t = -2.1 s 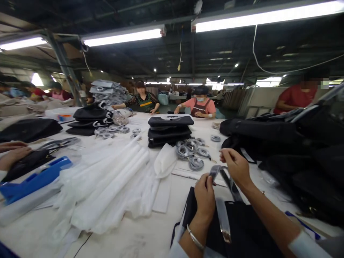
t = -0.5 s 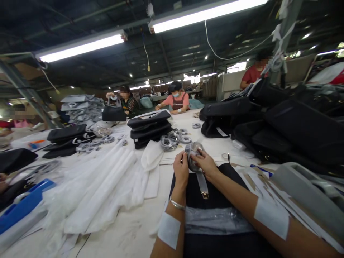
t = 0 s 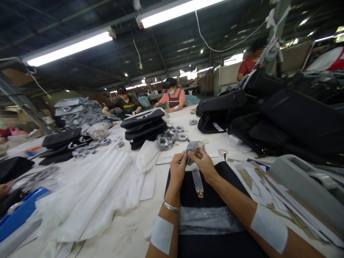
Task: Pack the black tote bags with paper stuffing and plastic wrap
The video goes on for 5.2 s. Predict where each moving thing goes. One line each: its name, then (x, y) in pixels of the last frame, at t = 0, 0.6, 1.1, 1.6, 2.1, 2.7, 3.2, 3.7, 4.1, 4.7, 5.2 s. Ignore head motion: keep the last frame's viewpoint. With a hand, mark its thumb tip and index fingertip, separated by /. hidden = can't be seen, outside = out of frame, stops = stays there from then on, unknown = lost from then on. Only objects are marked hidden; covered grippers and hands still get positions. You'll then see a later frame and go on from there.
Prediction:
black tote bag with wrapped handles: (207, 214) (207, 216) (209, 215) (214, 213) (214, 213) (216, 214) (213, 214) (212, 215) (209, 210) (208, 211) (206, 204)
white and brown paper strip: hidden hidden hidden hidden (243, 165) (211, 150) (198, 153) (196, 157) (197, 155) (192, 153) (188, 152)
left hand: (187, 155)/(188, 151) (191, 156)/(190, 152) (192, 156)/(189, 150) (190, 155)/(188, 149) (190, 155)/(188, 150) (187, 154)/(187, 149) (189, 154)/(188, 149) (189, 154)/(189, 149) (190, 155)/(190, 150) (192, 156)/(193, 151) (192, 155)/(178, 148)
right hand: (189, 152)/(190, 145) (192, 152)/(192, 145) (192, 153)/(192, 146) (208, 146)/(211, 150) (229, 156)/(233, 158) (214, 153)/(212, 150) (196, 157)/(197, 154) (194, 158)/(193, 155) (195, 157)/(192, 153) (195, 153)/(192, 154) (194, 154)/(192, 153)

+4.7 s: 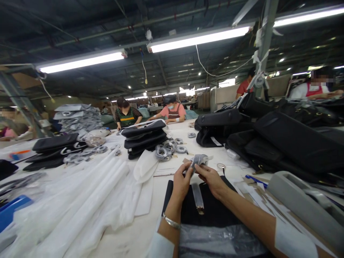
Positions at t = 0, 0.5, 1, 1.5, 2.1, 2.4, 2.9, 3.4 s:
black tote bag with wrapped handles: (210, 229) (207, 222) (210, 229) (210, 228) (210, 232) (210, 225) (209, 220) (206, 220)
left hand: (193, 168)/(193, 163) (193, 167)/(179, 159) (193, 168)/(193, 165) stops
right hand: (196, 165)/(193, 166) (195, 166)/(192, 165) (203, 162)/(196, 166) (196, 169)/(193, 166) stops

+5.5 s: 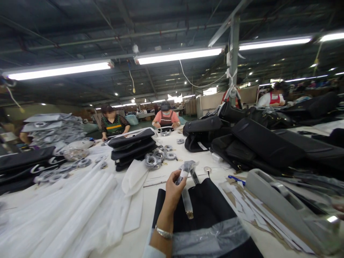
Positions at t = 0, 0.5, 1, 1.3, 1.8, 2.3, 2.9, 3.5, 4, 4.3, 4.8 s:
black tote bag with wrapped handles: (202, 229) (202, 229) (205, 235) (204, 236) (205, 235) (203, 232) (202, 231) (200, 231) (200, 236) stops
coiled plastic-wrapped strap: (188, 168) (188, 168) (188, 167) (187, 168) (186, 169) (188, 170) (189, 170) (188, 168) (181, 168) (176, 170) (179, 169)
left hand: (187, 178)/(182, 172) (186, 177)/(182, 172) (186, 177)/(182, 171) (185, 177)/(182, 171) (185, 177)/(183, 172) (186, 179)/(184, 173) (188, 179)/(186, 173) (185, 176)/(182, 171) (162, 173)/(162, 168) (159, 173)/(160, 169) (164, 174)/(163, 170)

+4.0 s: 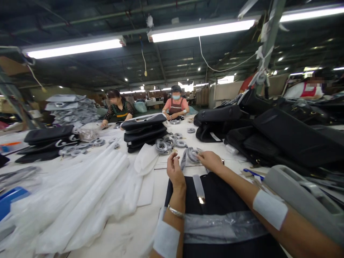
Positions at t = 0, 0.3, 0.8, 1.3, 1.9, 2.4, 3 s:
left hand: (175, 158)/(175, 153) (172, 158)/(173, 154) (177, 159)/(176, 155) (178, 157)/(178, 153) (189, 143)/(189, 138) (155, 162)/(156, 162) (139, 190)/(141, 183)
right hand: (195, 155)/(198, 161) (192, 158)/(189, 160) (189, 159)/(184, 155) (195, 160)/(192, 164) (194, 171)/(196, 174) (192, 167)/(192, 170) (191, 170)/(190, 173)

